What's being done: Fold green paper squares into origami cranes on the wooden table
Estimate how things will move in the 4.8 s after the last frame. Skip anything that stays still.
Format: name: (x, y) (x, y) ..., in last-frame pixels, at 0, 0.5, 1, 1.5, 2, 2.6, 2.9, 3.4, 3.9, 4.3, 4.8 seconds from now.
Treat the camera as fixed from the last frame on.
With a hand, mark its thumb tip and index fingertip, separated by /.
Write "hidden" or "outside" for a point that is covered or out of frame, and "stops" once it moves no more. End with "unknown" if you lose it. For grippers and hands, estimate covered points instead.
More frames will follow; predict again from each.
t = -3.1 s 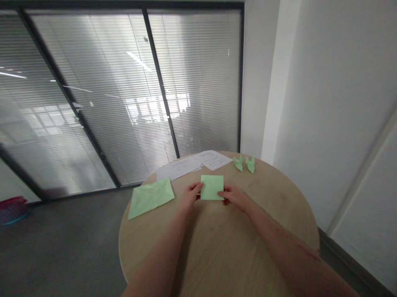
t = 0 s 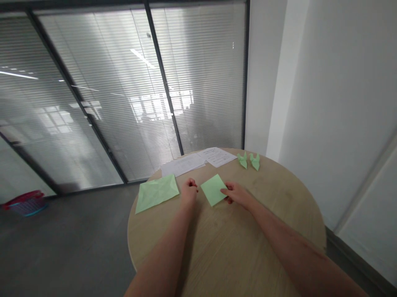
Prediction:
left hand: (197, 188)/(194, 186) (197, 186)/(195, 184) (211, 185)/(211, 180) (212, 186)/(213, 183) (212, 185)/(213, 184) (208, 186)/(212, 185) (207, 187)/(212, 186) (210, 181)/(211, 178) (211, 183)/(210, 186) (210, 182)/(210, 185) (211, 183)/(209, 179)
right hand: (220, 191)/(218, 190) (221, 189)/(219, 190) (223, 187)/(220, 177) (223, 188)/(219, 182) (223, 189)/(221, 188) (224, 181)/(220, 183) (221, 186)/(219, 189) (219, 191)/(218, 188) (222, 190)/(219, 186) (226, 185)/(219, 183) (222, 187)/(219, 186)

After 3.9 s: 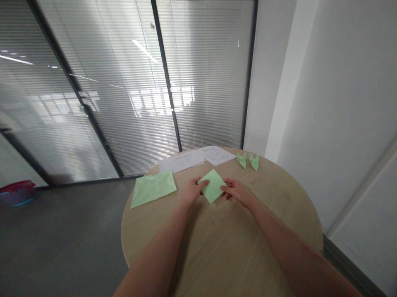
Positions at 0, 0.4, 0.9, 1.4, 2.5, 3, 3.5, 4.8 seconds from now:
green folded paper square: (212, 186) (212, 184) (213, 182) (217, 192) (221, 183) (219, 189) (218, 194) (221, 188)
left hand: (209, 180)/(208, 183) (209, 179)/(208, 183) (209, 180)/(207, 176) (211, 188)/(213, 178) (214, 180)/(207, 183) (215, 183)/(211, 180) (214, 184)/(213, 186) (213, 183)/(215, 179)
right hand: (220, 188)/(217, 184) (225, 183)/(217, 181) (220, 185)/(217, 184) (221, 183)/(217, 181) (224, 178)/(224, 177) (220, 183)/(220, 183) (219, 186)/(218, 187) (221, 183)/(218, 182)

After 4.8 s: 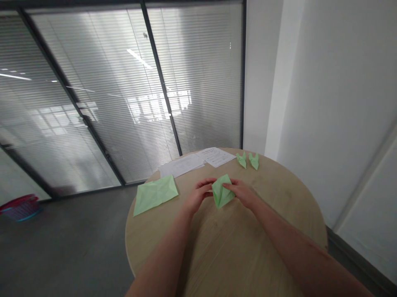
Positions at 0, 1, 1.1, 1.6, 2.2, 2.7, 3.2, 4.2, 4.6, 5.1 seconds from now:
green folded paper square: (222, 191) (223, 195) (223, 195) (222, 197) (222, 194) (222, 194) (220, 194) (217, 190) (214, 185) (214, 179)
left hand: (214, 186)/(216, 181) (213, 193)/(218, 189) (211, 195)/(219, 193) (217, 192)/(219, 191) (210, 197)/(217, 197) (216, 191)/(215, 194) (218, 189)/(216, 187) (216, 186)/(216, 188) (212, 182)/(212, 184) (211, 182)/(211, 181)
right hand: (222, 185)/(219, 184) (221, 187)/(218, 187) (221, 188)/(218, 188) (220, 190)/(217, 191) (222, 190)/(219, 188) (220, 190)/(218, 189) (219, 189)/(218, 188) (217, 187)/(217, 191) (213, 193)/(217, 197) (224, 178)/(226, 185)

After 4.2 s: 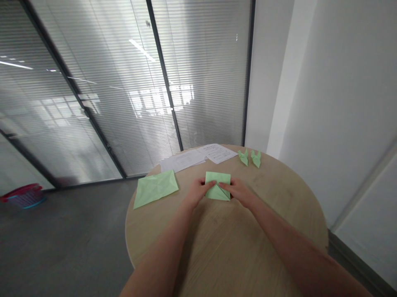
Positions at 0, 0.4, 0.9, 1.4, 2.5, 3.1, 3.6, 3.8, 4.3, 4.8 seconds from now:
green folded paper square: (218, 186) (214, 180) (215, 174) (219, 179) (223, 197) (218, 188) (216, 188) (214, 183) (214, 180) (219, 182)
left hand: (217, 182)/(216, 184) (212, 177)/(212, 179) (212, 177)/(212, 177) (217, 185)/(217, 183) (220, 190)/(217, 198) (217, 188)/(215, 190) (216, 184)/(215, 187) (214, 180)/(213, 180) (214, 177)/(213, 178) (210, 177)/(207, 185)
right hand: (217, 183)/(217, 187) (213, 188)/(217, 193) (225, 175)/(226, 181) (227, 172)/(224, 175) (222, 183)/(224, 187) (219, 184)/(217, 181) (219, 190)/(217, 180) (218, 186)/(219, 175) (217, 184)/(217, 186) (222, 183)/(221, 184)

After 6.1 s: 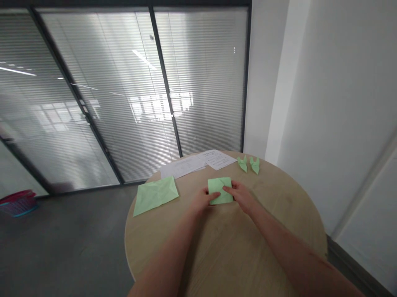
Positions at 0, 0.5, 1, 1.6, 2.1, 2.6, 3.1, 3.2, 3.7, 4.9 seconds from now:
green folded paper square: (220, 191) (223, 194) (221, 199) (220, 200) (222, 204) (223, 205) (224, 211) (223, 210) (223, 205) (224, 202)
left hand: (221, 194)/(220, 193) (211, 186)/(206, 179) (219, 195)/(216, 194) (217, 191)/(215, 189) (217, 193)/(218, 192) (220, 196)/(218, 191) (221, 198)/(220, 201) (220, 198)/(218, 202) (216, 192)/(213, 200) (216, 191)/(213, 196)
right hand: (222, 187)/(220, 184) (223, 189)/(221, 186) (221, 195)/(219, 191) (222, 194)/(220, 190) (225, 194)/(221, 192) (229, 192)/(222, 191) (223, 197)/(223, 201) (223, 197)/(223, 202) (225, 193)/(224, 199) (230, 190)/(227, 194)

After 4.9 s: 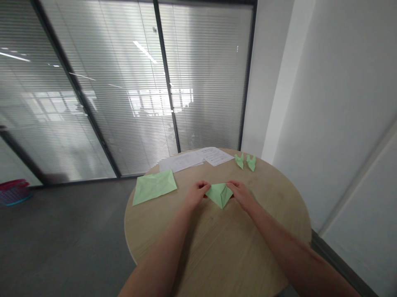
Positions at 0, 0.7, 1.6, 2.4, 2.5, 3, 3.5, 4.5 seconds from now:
green folded paper square: (220, 195) (219, 195) (216, 194) (217, 192) stops
left hand: (212, 185)/(209, 189) (211, 184)/(210, 184) (210, 184)/(211, 186) (207, 186)/(213, 184) (207, 186)/(212, 182) (213, 187)/(211, 181) (209, 192)/(212, 178) (208, 185)/(209, 184)
right hand: (225, 184)/(223, 188) (226, 184)/(225, 189) (223, 185)/(219, 184) (223, 184)/(221, 180) (220, 188)/(219, 178) (219, 192)/(219, 176) (225, 186)/(224, 175) (221, 185)/(222, 182)

